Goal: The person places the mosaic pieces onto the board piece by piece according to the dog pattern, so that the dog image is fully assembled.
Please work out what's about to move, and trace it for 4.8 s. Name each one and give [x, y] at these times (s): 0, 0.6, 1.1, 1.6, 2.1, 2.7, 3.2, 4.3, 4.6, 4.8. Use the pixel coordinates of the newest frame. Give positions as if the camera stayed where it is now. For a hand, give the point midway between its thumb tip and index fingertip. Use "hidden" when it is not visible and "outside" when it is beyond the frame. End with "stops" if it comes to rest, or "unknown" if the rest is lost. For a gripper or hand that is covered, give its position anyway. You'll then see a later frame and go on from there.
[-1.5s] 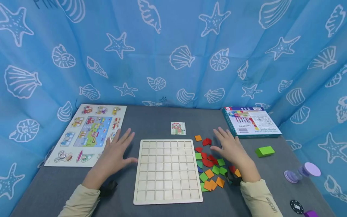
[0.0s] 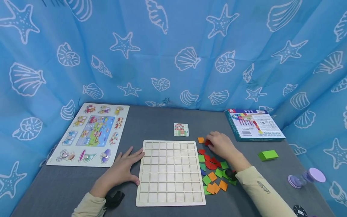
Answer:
red quarter-circle tile: [208, 143] [161, 143] [156, 145] stops
orange square tile: [201, 140] [201, 140] [201, 140] [201, 140] [200, 140] [195, 139] [166, 143] [163, 146] stops
right hand: [209, 144] [164, 145] [158, 147] [168, 143] [203, 141] [197, 140] [169, 144] [184, 142] [207, 142] [214, 144]

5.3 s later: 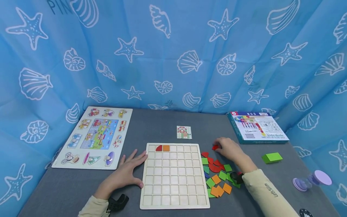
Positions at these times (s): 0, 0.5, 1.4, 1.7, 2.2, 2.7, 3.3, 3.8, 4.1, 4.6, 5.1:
red quarter-circle tile: [215, 147] [214, 146] [175, 147] [174, 147] stops
red quarter-circle tile: [205, 154] [205, 154] [205, 154] [205, 154] [205, 154] [205, 154] [205, 152] [205, 152] [197, 148] [170, 148] [152, 154]
right hand: [218, 148] [215, 147] [177, 150] [175, 150] [178, 147] [207, 148] [205, 154] [207, 154] [198, 150] [172, 150] [155, 155]

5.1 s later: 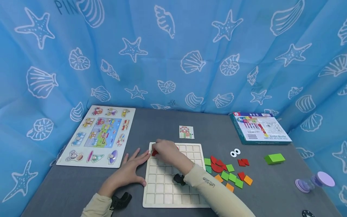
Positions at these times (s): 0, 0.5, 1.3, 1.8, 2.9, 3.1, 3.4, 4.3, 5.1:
green square tile: [208, 162] [208, 162] [208, 162] [208, 162] [208, 160] [207, 156] [183, 153] [152, 161] [152, 161]
right hand: [158, 154] [157, 154] [209, 154] [213, 157] [209, 161] [206, 158] [184, 154] [154, 162] [212, 158]

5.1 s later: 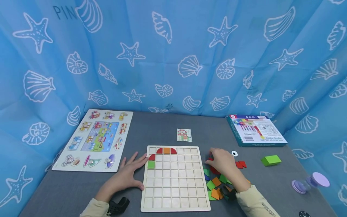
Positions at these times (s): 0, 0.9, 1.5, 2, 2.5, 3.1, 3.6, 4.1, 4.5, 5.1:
red quarter-circle tile: [210, 159] [207, 159] [190, 155] [152, 170] stops
round white eye tile: [231, 156] [231, 156] [231, 156] [231, 156] [231, 156] [231, 156] [231, 156] [231, 156] [229, 156] [193, 150]
right hand: [210, 160] [207, 160] [190, 158] [154, 171] [153, 172] [194, 160] [217, 164] [233, 153] [232, 158] [196, 152]

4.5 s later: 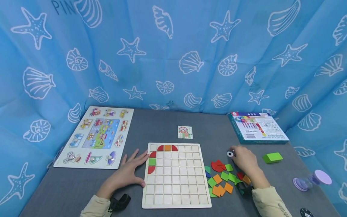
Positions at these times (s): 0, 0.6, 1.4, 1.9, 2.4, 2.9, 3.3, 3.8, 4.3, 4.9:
round white eye tile: [230, 154] [194, 147] [159, 155] stops
right hand: [233, 156] [197, 150] [163, 153] [176, 147] [224, 143] [238, 149] [236, 154] [229, 166] [227, 168] [225, 165]

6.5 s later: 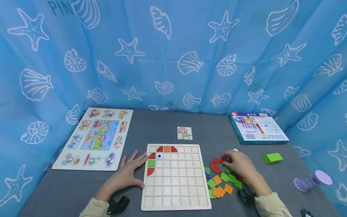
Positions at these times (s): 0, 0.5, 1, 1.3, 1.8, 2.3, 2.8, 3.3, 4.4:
red triangle tile: [223, 160] [187, 151] [166, 155] stops
round white eye tile: [235, 150] [235, 150] [235, 150] [235, 150] [235, 150] [235, 151] [235, 152] [235, 151] [174, 156]
right hand: [225, 161] [189, 153] [169, 157] [169, 158] [176, 155] [230, 150] [237, 154] [235, 152] [175, 157]

